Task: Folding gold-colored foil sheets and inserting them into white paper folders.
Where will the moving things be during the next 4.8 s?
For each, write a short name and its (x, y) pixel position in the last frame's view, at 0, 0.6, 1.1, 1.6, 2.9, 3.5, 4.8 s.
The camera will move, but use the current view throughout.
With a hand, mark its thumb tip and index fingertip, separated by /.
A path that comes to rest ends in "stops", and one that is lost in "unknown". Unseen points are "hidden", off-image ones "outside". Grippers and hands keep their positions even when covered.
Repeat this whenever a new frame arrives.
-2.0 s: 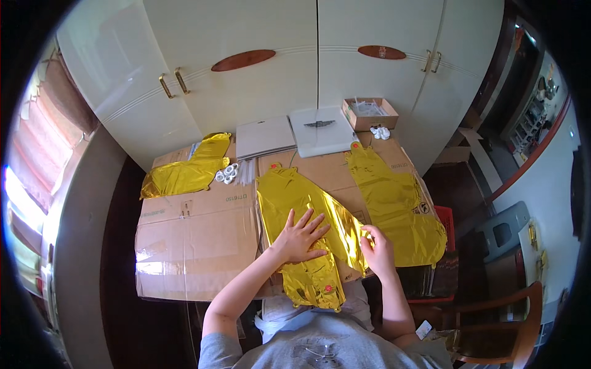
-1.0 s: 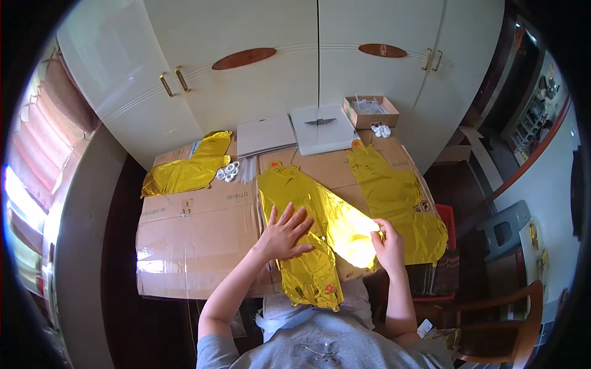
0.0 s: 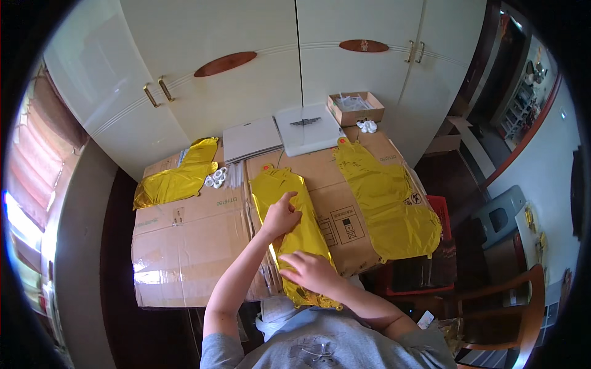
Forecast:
left hand: (300, 214)/(294, 193) (295, 218)/(293, 197) (305, 217)/(304, 196) (312, 226)/(308, 196) unknown
right hand: (287, 267)/(284, 257) (326, 244)/(322, 231) (325, 250)/(322, 240) (322, 265)/(321, 257) (325, 269)/(325, 253) (326, 269)/(325, 253) (330, 239)/(322, 229)

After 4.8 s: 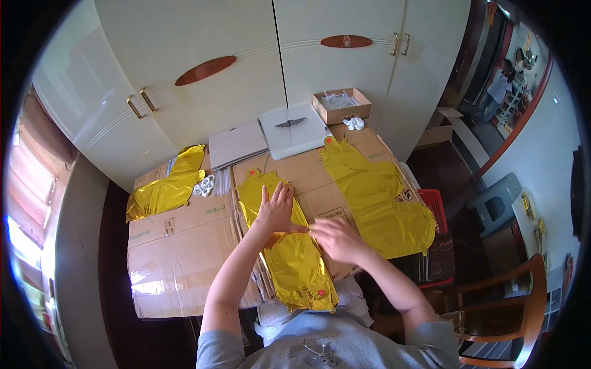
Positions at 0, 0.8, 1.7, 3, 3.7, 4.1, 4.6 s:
left hand: (305, 233)/(289, 187) (304, 234)/(288, 189) (304, 215)/(287, 184) (296, 208)/(292, 193) (297, 208)/(290, 193) (303, 220)/(287, 185) unknown
right hand: (319, 242)/(311, 233) (325, 235)/(311, 235) (332, 256)/(320, 255) (298, 266)/(296, 248) (299, 267)/(296, 251) (298, 268)/(295, 251) (313, 298)/(326, 286)

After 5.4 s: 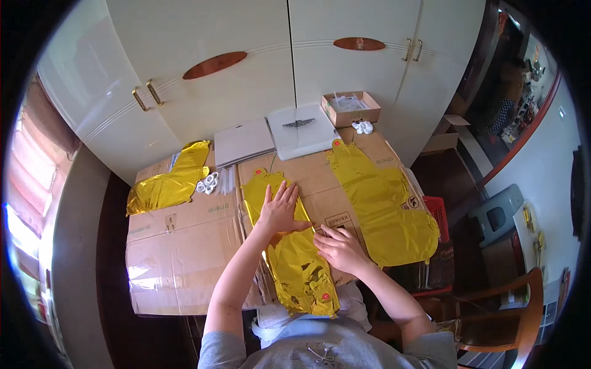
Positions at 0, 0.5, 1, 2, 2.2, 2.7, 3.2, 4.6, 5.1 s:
right hand: (319, 253)/(317, 243) (320, 254)/(317, 243) (320, 254)/(317, 243) (319, 254)/(317, 243) (320, 254)/(317, 244) (325, 234)/(316, 233) (334, 256)/(325, 253) (318, 249)/(314, 234) (318, 249)/(314, 234)

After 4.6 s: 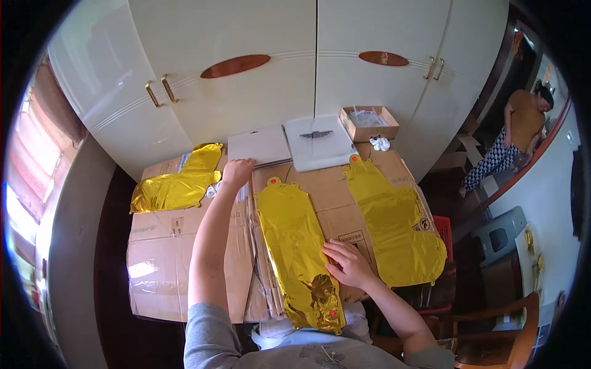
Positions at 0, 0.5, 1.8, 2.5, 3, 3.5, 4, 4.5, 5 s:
left hand: (249, 169)/(251, 165) (258, 167)/(255, 164) (278, 264)/(267, 238) stops
right hand: (328, 265)/(325, 250) (328, 265)/(325, 250) (331, 311)/(324, 316) (330, 312)/(325, 316) (332, 313)/(328, 317) (331, 318)/(325, 315) (336, 315)/(330, 313) (348, 313)/(351, 307) (295, 265)/(288, 252)

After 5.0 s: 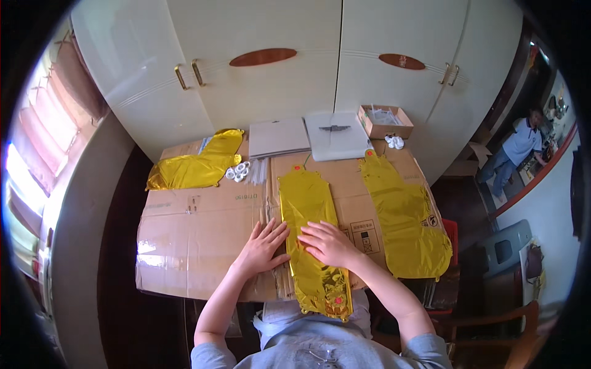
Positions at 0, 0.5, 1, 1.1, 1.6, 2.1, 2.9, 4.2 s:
left hand: (289, 258)/(287, 229) (291, 260)/(288, 231) (295, 262)/(287, 230) (296, 262)/(288, 230) (287, 228)/(282, 202) (290, 247)/(286, 213) (289, 246)/(289, 221) (270, 155)/(272, 153)
right hand: (307, 250)/(301, 237) (307, 251)/(300, 237) (305, 251)/(298, 241) (305, 251)/(298, 242) (306, 251)/(298, 242) (306, 251)/(298, 243) (305, 251)/(299, 243) (317, 241)/(311, 230)

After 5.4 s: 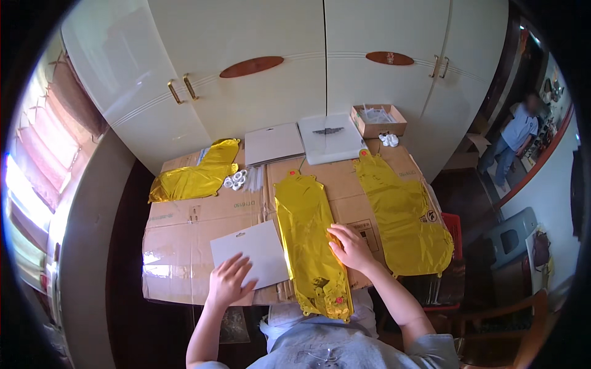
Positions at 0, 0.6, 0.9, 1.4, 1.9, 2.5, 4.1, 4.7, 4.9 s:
left hand: (254, 278)/(250, 267) (293, 245)/(288, 217) (292, 246)/(288, 217) (293, 245)/(288, 217) (293, 245)/(288, 217) (295, 242)/(290, 216) (323, 218)/(317, 188) stops
right hand: (331, 243)/(331, 230) (318, 248)/(320, 223) unknown

